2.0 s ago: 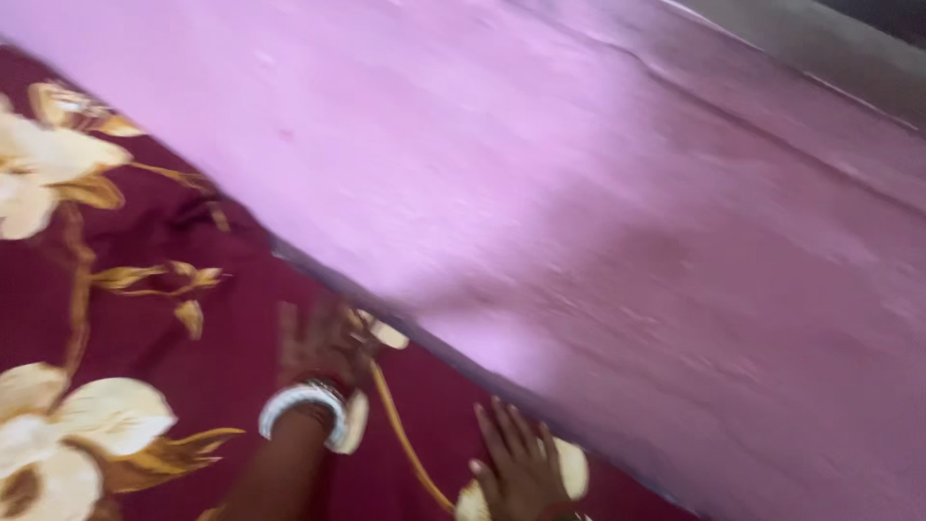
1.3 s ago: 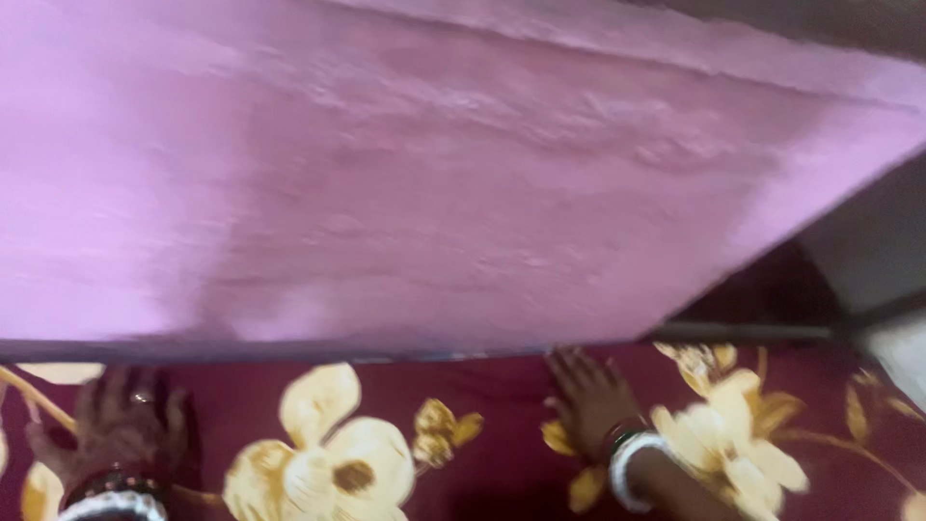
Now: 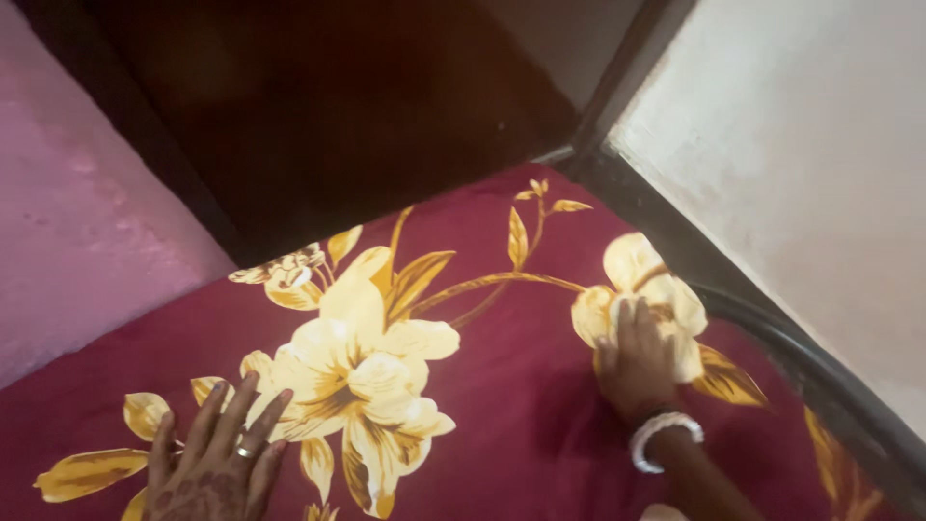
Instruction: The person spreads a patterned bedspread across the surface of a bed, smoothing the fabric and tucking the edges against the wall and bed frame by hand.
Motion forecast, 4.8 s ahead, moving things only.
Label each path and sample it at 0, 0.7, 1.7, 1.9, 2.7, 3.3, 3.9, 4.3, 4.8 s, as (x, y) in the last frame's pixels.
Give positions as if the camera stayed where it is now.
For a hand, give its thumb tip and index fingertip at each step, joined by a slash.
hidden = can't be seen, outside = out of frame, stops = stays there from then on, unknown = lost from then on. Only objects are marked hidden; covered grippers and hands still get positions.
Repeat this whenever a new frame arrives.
maroon floral bedspread: (463, 384) (489, 408) (449, 420) (456, 440) (446, 396) (406, 361) (392, 363) (381, 364) (442, 372)
left hand: (285, 443)/(286, 384) (327, 466)/(328, 408) (384, 455)/(389, 393) (483, 477)/(491, 421) (384, 389)/(368, 315) (209, 361)/(190, 310) (257, 369)/(244, 308) (261, 368)/(241, 304) (236, 391)/(220, 332)
right hand: (592, 348)/(608, 305) (659, 417)/(673, 374) (534, 418)/(549, 371) (483, 475)/(478, 417) (372, 409)/(366, 357) (559, 256)/(571, 220) (404, 281)/(398, 233) (400, 344)/(402, 301) (558, 362)/(587, 325)

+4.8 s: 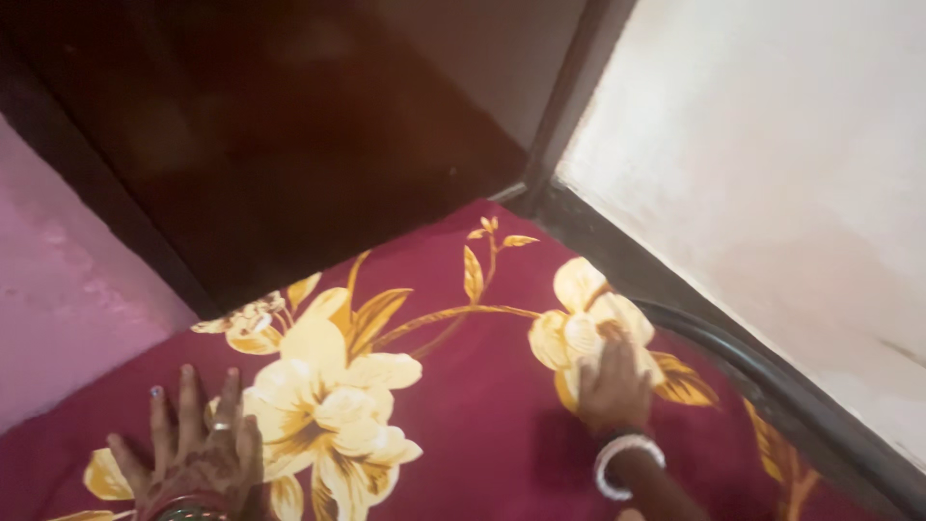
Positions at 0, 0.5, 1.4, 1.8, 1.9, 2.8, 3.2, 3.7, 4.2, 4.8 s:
maroon floral bedspread: (456, 391) (490, 403) (474, 432) (474, 455) (469, 452) (435, 460) (433, 451) (414, 456) (417, 444) (433, 439)
left hand: (256, 425)/(238, 368) (440, 442)/(433, 393) (433, 426)/(425, 377) (430, 441)/(424, 390) (432, 440)/(425, 390) outside/(407, 477) outside/(119, 509) outside/(416, 461) (183, 495)/(137, 455) (333, 491)/(329, 436)
right hand: (568, 372)/(593, 333) (545, 424)/(545, 378) (633, 417)/(648, 382) (437, 501)/(440, 436) (461, 490)/(459, 431) outside/(413, 488) (629, 473)/(624, 431) (436, 506)/(430, 449) (587, 415)/(598, 381) (500, 426)/(503, 377)

